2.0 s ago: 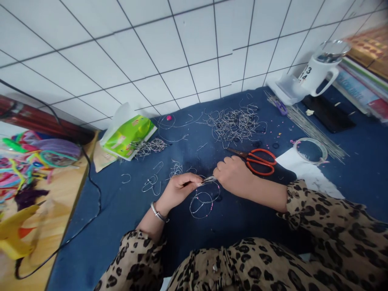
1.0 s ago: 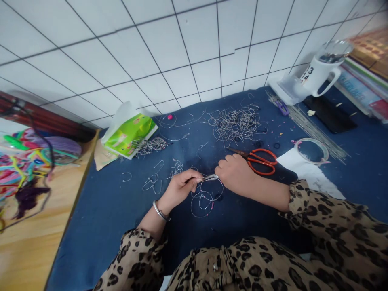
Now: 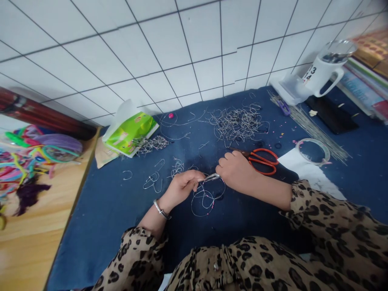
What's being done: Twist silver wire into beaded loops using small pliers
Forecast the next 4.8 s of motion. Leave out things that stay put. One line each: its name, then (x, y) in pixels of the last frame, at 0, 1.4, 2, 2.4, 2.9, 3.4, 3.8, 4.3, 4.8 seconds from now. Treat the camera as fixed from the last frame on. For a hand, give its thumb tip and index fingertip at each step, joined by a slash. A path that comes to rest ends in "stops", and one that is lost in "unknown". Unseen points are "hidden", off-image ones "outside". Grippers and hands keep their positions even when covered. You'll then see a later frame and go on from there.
silver wire loop with pink beads: (214, 188) (211, 191) (208, 191) (208, 189) (206, 187) (200, 181) (202, 183) (201, 185) (202, 190)
right hand: (222, 170)/(223, 173) (222, 173)/(223, 177) (222, 174)/(223, 176) (222, 174)/(223, 176) (220, 171)/(222, 174) (217, 172)/(221, 173) (218, 170)/(221, 171) (213, 175)/(211, 173) (206, 186)/(210, 186)

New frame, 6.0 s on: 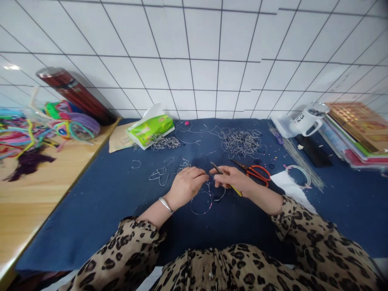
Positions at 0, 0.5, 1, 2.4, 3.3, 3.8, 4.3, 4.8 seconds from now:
small pliers with yellow handles: (223, 176) (227, 173) (228, 172) (228, 171) (196, 135) (199, 134) (202, 141) (202, 141)
silver wire loop with pink beads: (214, 187) (221, 185) (221, 186) (205, 175) (178, 142) (181, 137) (183, 131) (184, 137)
left hand: (204, 180)/(209, 179) (206, 176)/(210, 175) (207, 176)/(211, 176) (194, 167)/(195, 164) (170, 126)/(172, 127) (172, 117)/(176, 124) (168, 108)/(172, 116) (163, 101)/(169, 113)
right hand: (215, 177)/(211, 173) (221, 178)/(216, 175) (221, 178)/(218, 176) (228, 156)/(221, 163) (182, 139)/(186, 141) (187, 136)/(188, 142) (196, 137)/(197, 143) (196, 141)/(196, 147)

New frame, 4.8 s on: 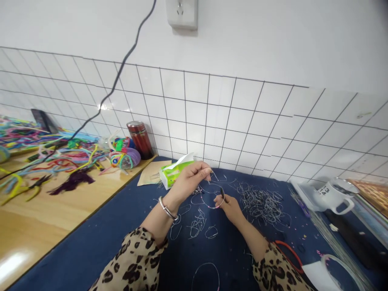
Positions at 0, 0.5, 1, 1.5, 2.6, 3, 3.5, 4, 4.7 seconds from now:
small pliers with yellow handles: (224, 197) (233, 194) (238, 189) (235, 195) (233, 195) (234, 197) (234, 200) stops
silver wire loop with pink beads: (212, 194) (214, 196) (215, 193) (218, 201) (222, 196) (222, 199) (223, 201) (220, 200) (216, 200)
left hand: (210, 168)/(211, 175) (215, 174)/(215, 179) (213, 173)/(213, 178) (217, 174)/(216, 182) (217, 173)/(218, 181) (223, 182)/(222, 186) (226, 188)/(227, 190) (227, 192)/(228, 194) (227, 194)/(228, 196)
right hand: (219, 197)/(216, 202) (230, 186)/(223, 193) (231, 192)/(234, 186) (230, 199)/(237, 190) (227, 194)/(235, 203) (231, 199)/(240, 201) (237, 202)/(240, 203) (234, 202)/(239, 205) (227, 205)/(236, 208)

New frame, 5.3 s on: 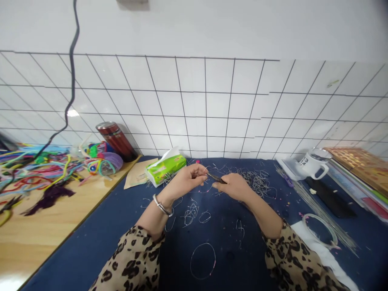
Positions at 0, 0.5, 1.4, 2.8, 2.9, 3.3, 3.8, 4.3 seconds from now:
left hand: (206, 177)/(209, 173) (208, 176)/(209, 177) (205, 178)/(209, 179) (204, 178)/(207, 182) stops
right hand: (214, 184)/(223, 191) (214, 184)/(223, 190) (222, 179)/(228, 181) (226, 175)/(230, 178) (226, 176)/(230, 178) (225, 176)/(229, 179) (225, 177)/(229, 180) (216, 183)/(224, 189)

